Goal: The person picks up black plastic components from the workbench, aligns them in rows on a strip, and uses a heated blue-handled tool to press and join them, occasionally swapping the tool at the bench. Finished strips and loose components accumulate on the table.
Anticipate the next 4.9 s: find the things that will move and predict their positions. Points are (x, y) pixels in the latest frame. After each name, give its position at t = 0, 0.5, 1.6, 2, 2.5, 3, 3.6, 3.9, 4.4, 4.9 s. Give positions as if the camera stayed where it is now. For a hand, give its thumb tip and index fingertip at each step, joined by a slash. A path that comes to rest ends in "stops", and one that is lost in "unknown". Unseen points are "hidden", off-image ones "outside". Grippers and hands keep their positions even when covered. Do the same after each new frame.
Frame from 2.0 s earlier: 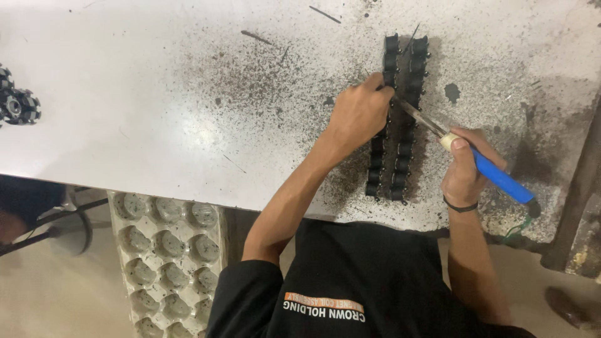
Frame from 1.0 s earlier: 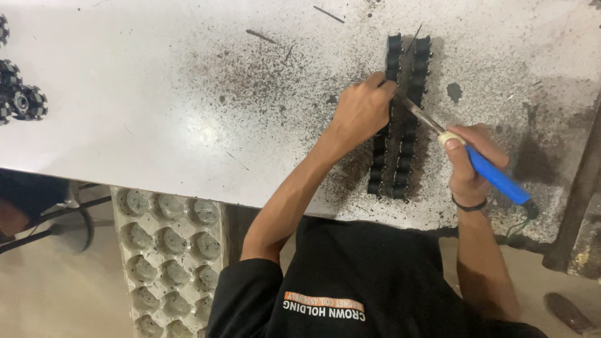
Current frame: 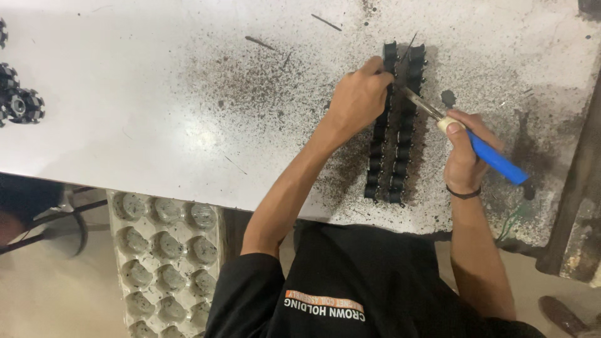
blue-handled soldering iron: (463, 135) (464, 134) (461, 136) (482, 117) (463, 118) (464, 111) (457, 92) (461, 80) (465, 76) (460, 88)
left hand: (382, 85)/(388, 81) (383, 84)/(387, 83) (384, 84)/(387, 80) (399, 59)/(409, 58) (375, 71)/(385, 65) (382, 64)/(386, 66) (383, 52)/(387, 48) (387, 39)/(391, 37) (392, 34)/(395, 31) (390, 44)/(392, 39)
right hand: (453, 127)/(451, 112) (455, 125)/(451, 113) (450, 127)/(449, 113) (470, 103)/(469, 95) (452, 108)/(453, 95) (456, 103)/(452, 93) (452, 83)/(446, 73) (454, 72)/(449, 64) (461, 65)/(457, 55) (448, 81)/(449, 68)

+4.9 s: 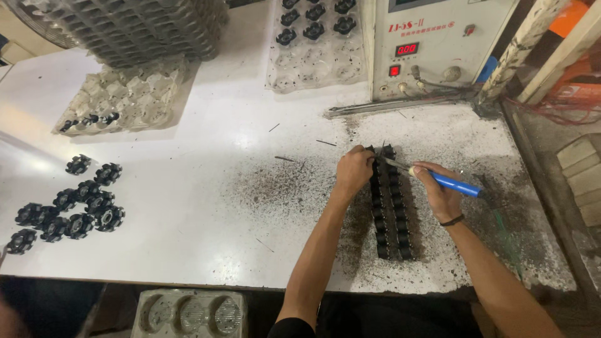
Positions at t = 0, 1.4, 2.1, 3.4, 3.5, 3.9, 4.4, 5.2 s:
blue-handled soldering iron: (428, 175) (446, 163) (454, 161) (435, 169) stops
left hand: (372, 160)/(373, 157) (366, 126)/(368, 120) (375, 145)/(371, 137) (367, 155)/(371, 151) stops
right hand: (417, 171)/(415, 164) (443, 160)/(439, 158) (449, 159)/(444, 155) (425, 163)/(422, 157) stops

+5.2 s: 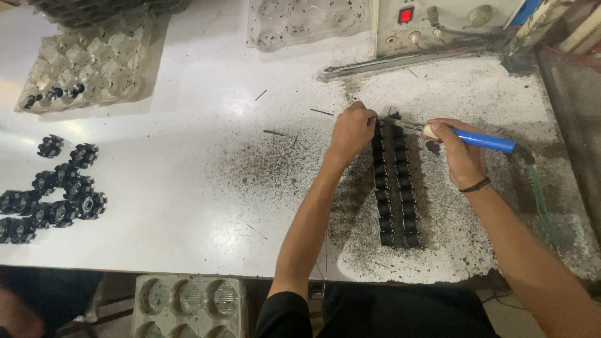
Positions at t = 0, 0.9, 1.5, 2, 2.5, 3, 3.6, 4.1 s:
blue-handled soldering iron: (447, 134) (445, 135) (475, 134) (471, 138) (473, 136) (473, 137) (470, 136) (482, 143)
left hand: (372, 119)/(376, 117) (374, 118)/(375, 118) (391, 72)/(397, 60) (388, 122)/(394, 119) (391, 119)/(393, 120) (390, 121)/(395, 120) (390, 120)/(392, 119) (390, 121)/(392, 115)
right hand: (436, 126)/(430, 122) (433, 131)/(428, 124) (464, 127)/(458, 123) (460, 131)/(454, 126) (461, 128)/(453, 126) (463, 129)/(453, 128) (459, 131)/(452, 124) (470, 137)/(462, 132)

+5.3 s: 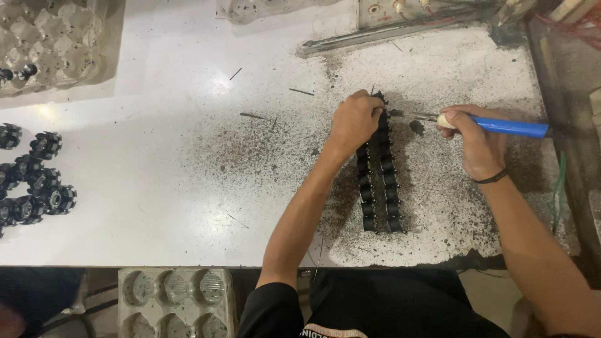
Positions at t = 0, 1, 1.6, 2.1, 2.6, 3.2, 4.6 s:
blue-handled soldering iron: (463, 122) (468, 121) (463, 122) (519, 142) outside outside hidden
cream-handled soldering iron: hidden hidden hidden hidden outside outside (466, 148)
thin solder wire: (322, 239) (322, 237) (322, 237) (324, 214) (373, 247) (447, 295) hidden
left hand: (379, 108)/(382, 107) (379, 108)/(381, 105) (379, 108)/(380, 107) (377, 86)/(380, 82) (407, 256)/(428, 256) (434, 295)/(444, 292) (382, 165)/(398, 165)
right hand: (453, 114)/(444, 112) (456, 111)/(448, 107) (450, 114)/(444, 110) (507, 133)/(504, 125) outside outside (476, 151)/(465, 135)

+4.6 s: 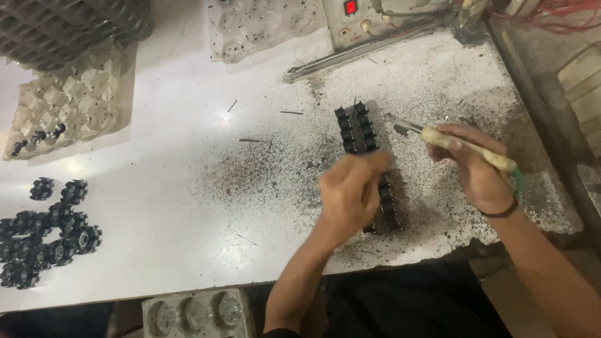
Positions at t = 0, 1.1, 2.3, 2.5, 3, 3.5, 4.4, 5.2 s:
cream-handled soldering iron: (449, 142) (435, 143) (437, 143) (435, 144) (445, 140) (441, 155) stops
thin solder wire: hidden (326, 247) (328, 250) (328, 251) (326, 249) (326, 258) stops
left hand: (369, 168)/(384, 165) (366, 132)/(371, 126) (366, 132)/(369, 128) (368, 131)/(369, 129) (367, 130)/(365, 127) (368, 146)/(372, 141) stops
right hand: (457, 143)/(446, 129) (439, 141)/(430, 134) (441, 141)/(432, 134) (441, 142)/(433, 134) (452, 139)/(444, 132) (447, 154)/(440, 149) stops

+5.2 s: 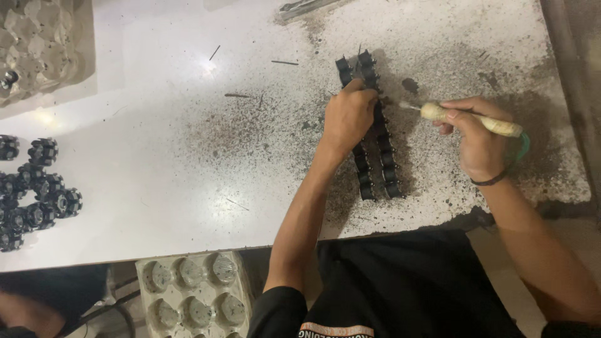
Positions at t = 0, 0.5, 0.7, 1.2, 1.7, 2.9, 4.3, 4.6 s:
cream-handled soldering iron: (448, 115) (451, 112) (452, 113) (488, 99) (518, 103) (443, 131) (458, 132) (455, 132)
thin solder wire: (322, 221) (322, 222) (322, 222) (302, 215) (302, 228) (318, 218) (323, 221) (323, 221)
left hand: (371, 100)/(375, 97) (371, 100)/(375, 95) (373, 99)/(376, 95) (324, 128)/(328, 117) (338, 154)/(342, 144) (366, 122)/(370, 115) (376, 117)/(381, 111) (374, 117)/(378, 111)
right hand: (455, 113)/(446, 106) (455, 113)/(445, 108) (458, 112)/(449, 108) (506, 97)/(491, 95) (545, 104)/(527, 100) (449, 130)/(441, 123) (461, 129)/(452, 123) (462, 128)/(452, 124)

